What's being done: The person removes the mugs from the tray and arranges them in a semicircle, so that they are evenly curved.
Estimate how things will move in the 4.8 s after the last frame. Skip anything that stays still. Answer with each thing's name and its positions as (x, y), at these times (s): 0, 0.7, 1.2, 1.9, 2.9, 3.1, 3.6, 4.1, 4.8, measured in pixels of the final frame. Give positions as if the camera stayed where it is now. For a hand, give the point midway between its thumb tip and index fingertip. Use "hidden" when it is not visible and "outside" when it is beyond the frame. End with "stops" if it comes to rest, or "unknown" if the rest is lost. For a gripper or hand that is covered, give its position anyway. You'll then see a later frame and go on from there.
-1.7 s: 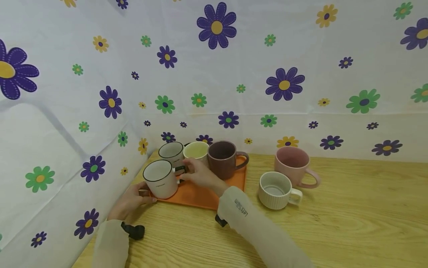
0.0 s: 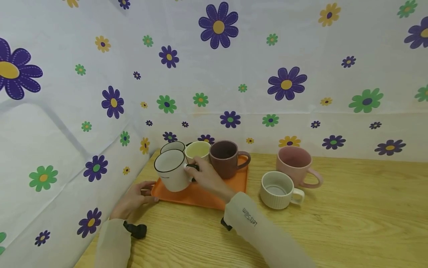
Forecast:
white mug with black rim and handle: (173, 170) (179, 168) (192, 160) (214, 151) (240, 146) (244, 144) (259, 138) (274, 134) (291, 134)
right hand: (188, 167) (197, 162) (210, 155) (233, 147) (259, 144) (264, 142) (278, 138) (293, 133) (309, 135)

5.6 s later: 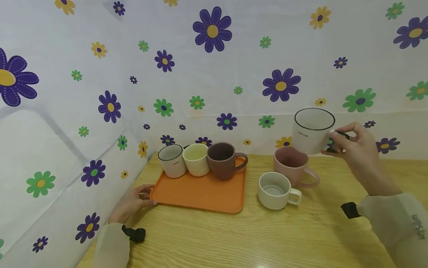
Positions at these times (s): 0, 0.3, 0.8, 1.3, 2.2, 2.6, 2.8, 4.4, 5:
white mug with black rim and handle: (312, 131) (319, 132) (324, 137) (322, 149) (316, 160) (314, 158) (315, 158) hidden (312, 156)
right hand: (330, 133) (336, 135) (342, 141) (338, 150) (329, 163) stops

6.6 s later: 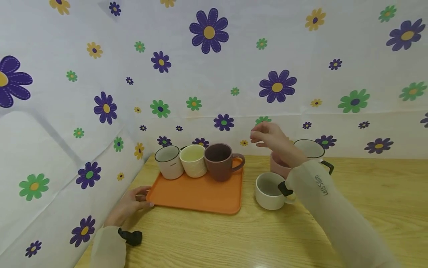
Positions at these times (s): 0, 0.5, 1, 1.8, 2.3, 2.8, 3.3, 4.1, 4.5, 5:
dark mauve mug: (219, 162) (219, 162) (219, 162) (219, 162) (218, 163) (220, 162) (222, 156) (231, 153) (239, 149) (250, 142)
right hand: (252, 133) (242, 138) (236, 145) (231, 154) (229, 158) (228, 153) (234, 149) (246, 148) (254, 145) (266, 139)

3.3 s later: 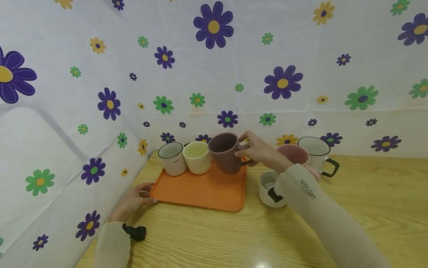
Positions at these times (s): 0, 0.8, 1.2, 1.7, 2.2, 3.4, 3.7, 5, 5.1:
dark mauve mug: (225, 153) (235, 151) (243, 147) (255, 139) (266, 135) (298, 132) (305, 131) (333, 133) (336, 132)
right hand: (238, 147) (251, 146) (259, 142) (271, 136) (282, 133) (316, 132) (322, 132) (351, 134) (354, 133)

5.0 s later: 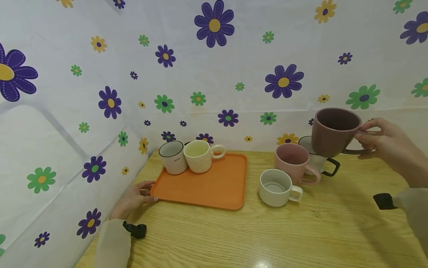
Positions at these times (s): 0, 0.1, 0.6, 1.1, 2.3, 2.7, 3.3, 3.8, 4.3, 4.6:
dark mauve mug: (334, 132) (337, 132) (351, 130) (357, 134) (349, 156) (350, 157) stops
right hand: (352, 133) (355, 133) (368, 133) (378, 138) (359, 163) (353, 167) (351, 165) (352, 165) (368, 148) (361, 132)

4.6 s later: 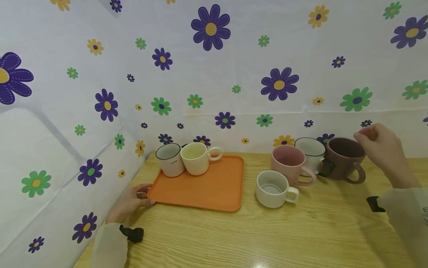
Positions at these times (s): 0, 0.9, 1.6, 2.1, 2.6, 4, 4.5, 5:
right hand: (355, 133) (297, 122) (268, 122) (252, 126) (240, 129) (218, 145) (216, 152) (212, 157)

